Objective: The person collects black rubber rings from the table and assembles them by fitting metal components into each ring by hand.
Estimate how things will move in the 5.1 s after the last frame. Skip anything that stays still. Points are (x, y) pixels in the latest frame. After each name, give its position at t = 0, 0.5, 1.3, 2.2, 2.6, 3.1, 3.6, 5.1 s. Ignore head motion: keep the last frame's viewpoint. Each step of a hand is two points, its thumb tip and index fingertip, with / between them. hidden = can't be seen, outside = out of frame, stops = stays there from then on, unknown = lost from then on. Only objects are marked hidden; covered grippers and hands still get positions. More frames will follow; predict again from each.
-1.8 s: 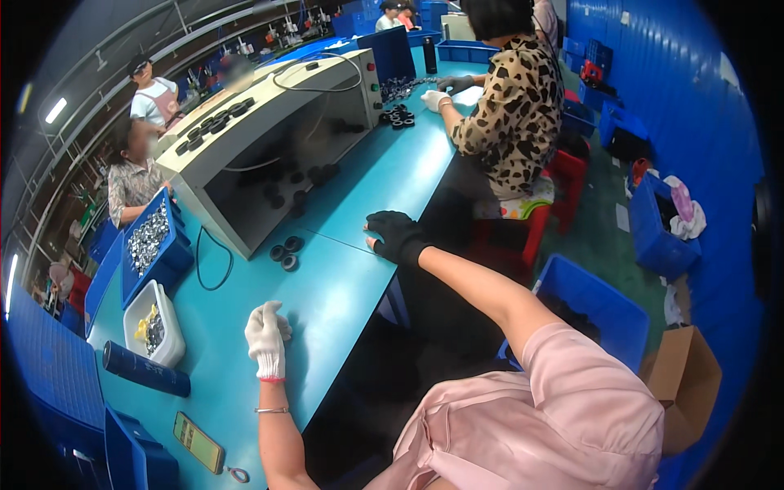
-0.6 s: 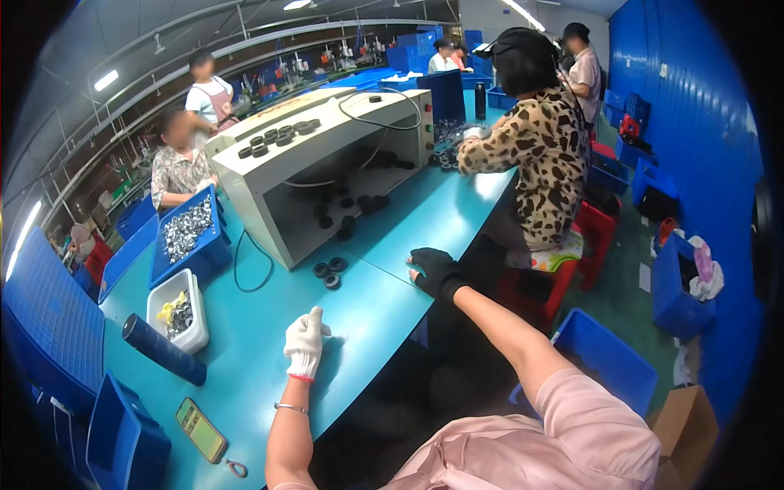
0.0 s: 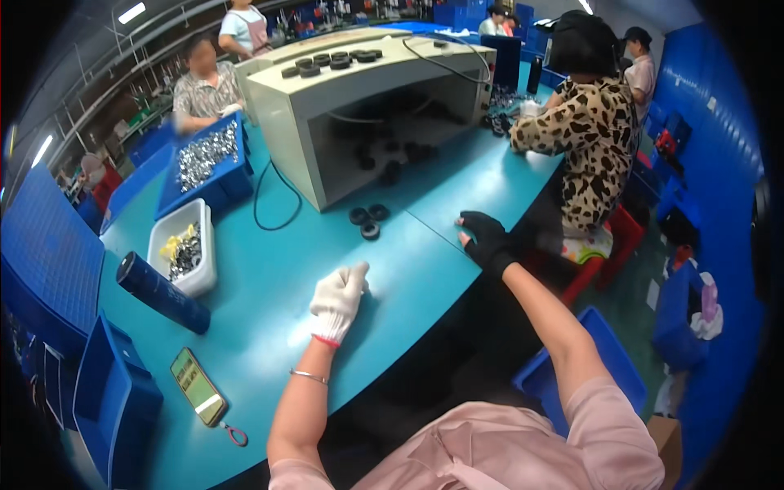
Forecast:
left hand: (365, 265)/(366, 286) (364, 269)/(364, 289) (357, 267)/(357, 288) (349, 269)/(349, 289) (346, 265)/(347, 285) (346, 269)/(345, 286) (335, 271)/(335, 286) (394, 246)/(367, 210)
right hand: (464, 235)/(463, 222) (461, 238)/(460, 225) (496, 377)/(498, 371) (486, 390)/(489, 389) (529, 382)/(530, 388) (481, 356)/(503, 327) (490, 344)/(511, 322) (528, 289)/(534, 271)

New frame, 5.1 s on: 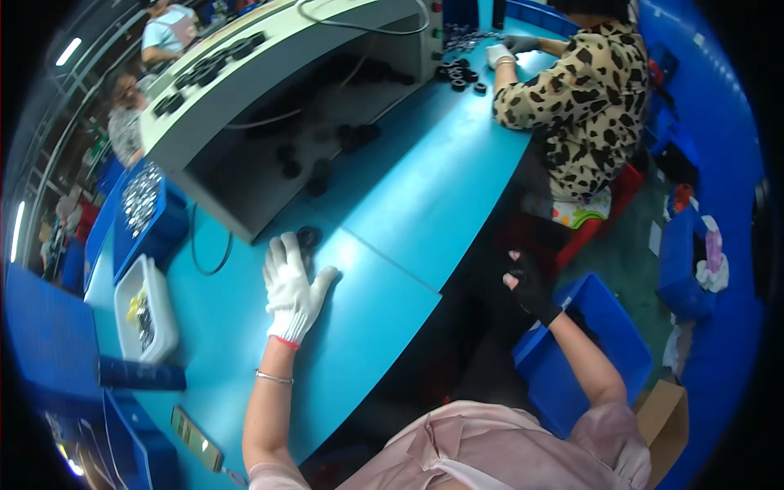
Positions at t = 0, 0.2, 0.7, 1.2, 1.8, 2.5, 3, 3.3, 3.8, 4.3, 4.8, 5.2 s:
handful of shiny metal components: hidden hidden hidden hidden hidden (444, 59) (460, 60) (423, 64) (318, 277) (278, 293) (276, 286) (286, 285)
left hand: (332, 270)/(291, 235) (328, 256)/(294, 222) (352, 250)/(307, 211) (378, 305)/(356, 255) (373, 316)/(363, 277) (364, 218)/(361, 203) (362, 235)/(362, 216) (365, 284)/(362, 252) (342, 344)/(333, 312) (268, 315)/(248, 301) (254, 304)/(242, 289) (286, 311)/(256, 287)
right hand: (509, 278)/(515, 254) (502, 217)/(498, 199) (472, 176)/(466, 160) (442, 205)/(435, 185) (452, 63)/(458, 59) (439, 67)/(447, 60) (453, 63)/(458, 60) (421, 67)/(424, 61) (321, 282)/(315, 273) (285, 301)/(267, 285) (282, 295)/(273, 259) (280, 253)/(276, 249)

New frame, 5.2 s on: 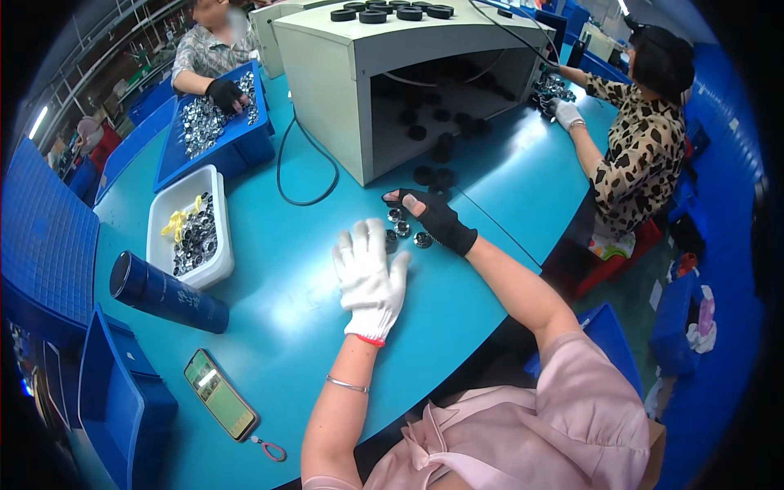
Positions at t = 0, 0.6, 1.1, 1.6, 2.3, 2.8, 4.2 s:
black rubber ring: (440, 192) (440, 192) (440, 192) (431, 190) (342, 264) stops
left hand: (402, 255)/(377, 222) (390, 259)/(375, 234) (391, 256)/(376, 227) (361, 249)/(354, 237) (314, 271)/(324, 262) (327, 278)/(334, 263) (333, 275)/(336, 256)
right hand: (407, 197)/(391, 196) (395, 205)/(387, 205) (398, 201)/(395, 193) (437, 198)/(435, 190) (360, 275)/(337, 228) (360, 284)/(339, 237) (360, 285)/(346, 250)

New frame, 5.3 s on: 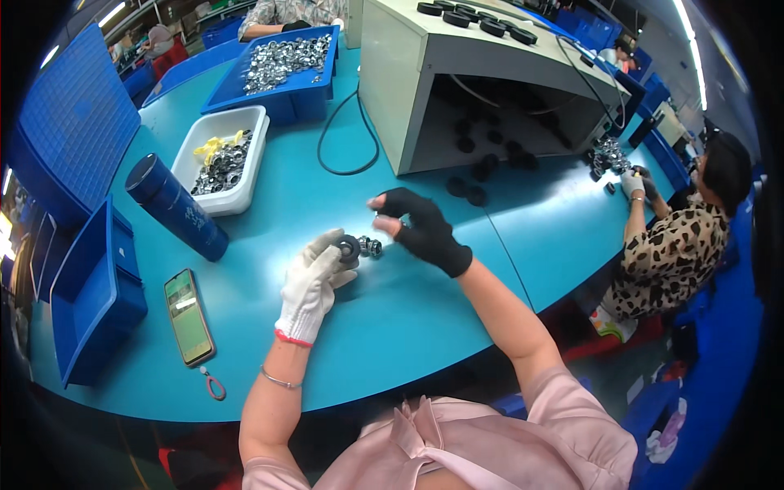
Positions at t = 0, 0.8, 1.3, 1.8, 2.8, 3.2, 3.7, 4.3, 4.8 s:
black rubber ring: (347, 249) (345, 243) (335, 241) (344, 246) hidden hidden (376, 251) (370, 256) (362, 258)
handful of shiny metal components: (375, 245) (384, 233) (370, 227) stops
left hand: (336, 245)/(342, 232) (333, 240)/(340, 229) (316, 237)/(330, 229) (328, 245)/(337, 232) (366, 249)/(364, 231) (377, 256)/(358, 220) (378, 261)/(369, 234) (375, 263)/(368, 239) (379, 262)/(370, 241)
right hand: (380, 226)/(377, 203) (387, 269)/(386, 256) (373, 261)/(371, 243) (370, 257)/(366, 234) (376, 261)/(373, 242) (380, 264)/(370, 234) (386, 259)/(379, 237) (379, 262)/(375, 245) (376, 266)/(367, 244)

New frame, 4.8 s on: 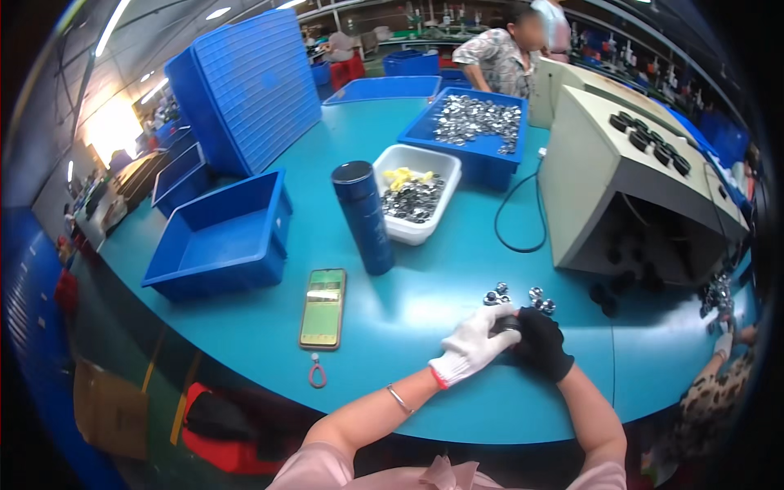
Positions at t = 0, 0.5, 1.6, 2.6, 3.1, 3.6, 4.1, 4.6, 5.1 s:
black rubber ring: (505, 326) (504, 330) hidden hidden hidden (489, 322) stops
left hand: (518, 335)/(517, 314) (511, 338)/(512, 318) (488, 318)/(486, 294) (490, 318)/(483, 306) (494, 327)/(488, 316) (500, 328)/(495, 313) (501, 326)/(496, 311) (505, 330)/(502, 313) (509, 327)/(509, 316)
right hand: (512, 337)/(514, 316) (504, 347)/(502, 325) (487, 334)/(493, 317) (486, 336)/(489, 318) (488, 341)/(488, 319) (489, 341)/(489, 319) stops

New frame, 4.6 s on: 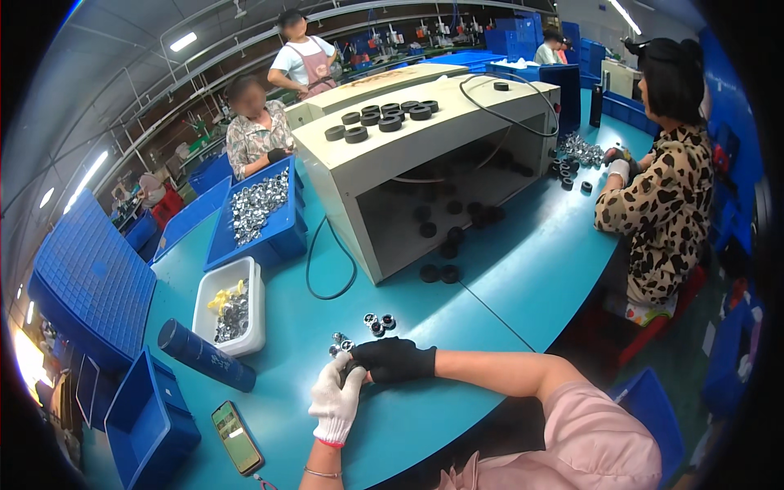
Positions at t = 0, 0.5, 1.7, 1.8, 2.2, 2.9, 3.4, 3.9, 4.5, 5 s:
left hand: (362, 368)/(352, 356) (360, 365)/(357, 356) (364, 366)/(360, 362) (365, 367)/(359, 363) (367, 366)/(365, 361) (360, 363)/(354, 351) (390, 374)/(389, 369) (332, 401)/(332, 398) (331, 401)/(328, 390) (322, 400)/(309, 381)
right hand: (364, 380)/(356, 363) (364, 377)/(355, 361) (368, 380)/(359, 362) (368, 381)/(360, 363) (366, 377)/(357, 363) (365, 383)/(360, 367) (400, 373)/(390, 351) (333, 429)/(292, 405) (375, 412)/(337, 382) (397, 424)/(370, 393)

